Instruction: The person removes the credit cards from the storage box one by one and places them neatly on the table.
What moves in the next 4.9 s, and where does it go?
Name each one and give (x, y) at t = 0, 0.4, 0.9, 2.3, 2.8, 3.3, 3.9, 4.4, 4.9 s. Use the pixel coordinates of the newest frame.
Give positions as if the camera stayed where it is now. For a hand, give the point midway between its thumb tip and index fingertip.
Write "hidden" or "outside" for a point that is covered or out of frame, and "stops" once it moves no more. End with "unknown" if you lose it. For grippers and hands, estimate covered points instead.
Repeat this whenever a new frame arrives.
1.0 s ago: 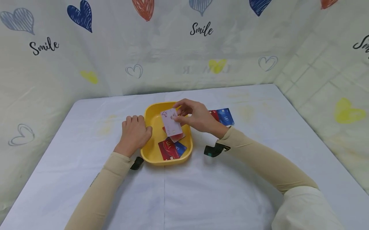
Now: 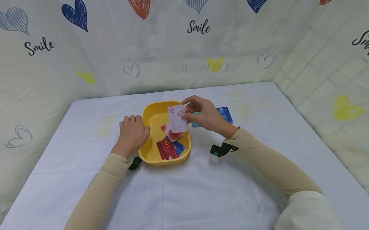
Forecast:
pale pink floral card: (178, 119) (182, 117) (190, 114) (204, 121) (203, 125) (203, 127) (202, 129) (201, 131) (201, 133)
right hand: (187, 110) (192, 110) (201, 105) (214, 114) (213, 119) (212, 120) (212, 122) (211, 125) (209, 127)

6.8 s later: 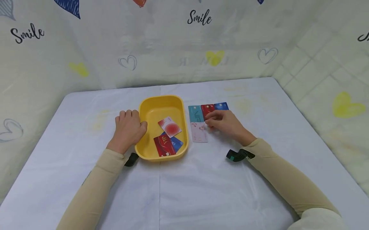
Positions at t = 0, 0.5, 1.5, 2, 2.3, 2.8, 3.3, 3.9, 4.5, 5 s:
right hand: (211, 120) (208, 115) (193, 105) (181, 104) (176, 106) (170, 111) (167, 114) (164, 116) (166, 119) (164, 122)

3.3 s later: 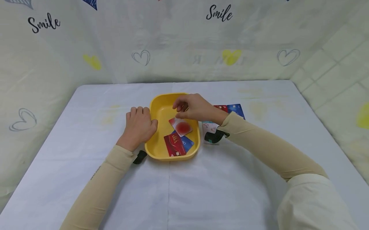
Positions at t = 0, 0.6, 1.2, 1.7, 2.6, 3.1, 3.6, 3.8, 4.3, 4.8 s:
right hand: (180, 113) (177, 115) (179, 118) (176, 121) (177, 123) stops

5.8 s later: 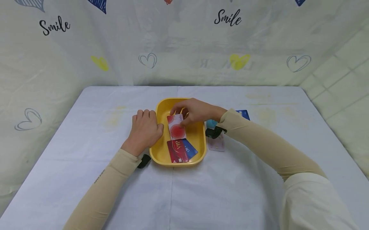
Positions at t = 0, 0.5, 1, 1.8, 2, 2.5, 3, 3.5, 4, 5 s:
white card with red circle: (176, 127) (177, 125) (177, 124) (175, 120) (176, 120) (177, 119) (178, 118) (182, 117) (189, 116) (205, 117)
right hand: (180, 121) (180, 120) (180, 116) (181, 111) (181, 110) (184, 109) (185, 108) (189, 107) (198, 107) (216, 106)

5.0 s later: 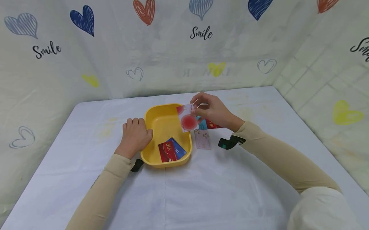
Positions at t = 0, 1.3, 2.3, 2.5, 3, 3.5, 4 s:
white card with red circle: (187, 118) (207, 119) (214, 123) (215, 124) (217, 126) stops
right hand: (196, 108) (217, 110) (224, 114) (225, 115) (227, 117) (227, 119) (227, 121)

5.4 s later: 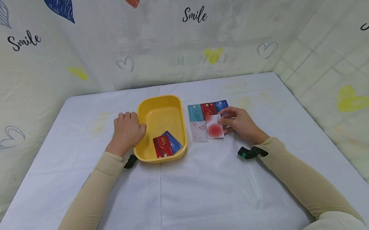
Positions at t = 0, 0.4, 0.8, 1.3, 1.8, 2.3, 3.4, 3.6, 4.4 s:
white card with red circle: (214, 127) (215, 128) (215, 130) (214, 130) (214, 132) (209, 134) stops
right hand: (224, 118) (223, 120) (223, 121) (222, 122) (224, 121) (222, 118) (200, 112) (195, 112) (170, 119)

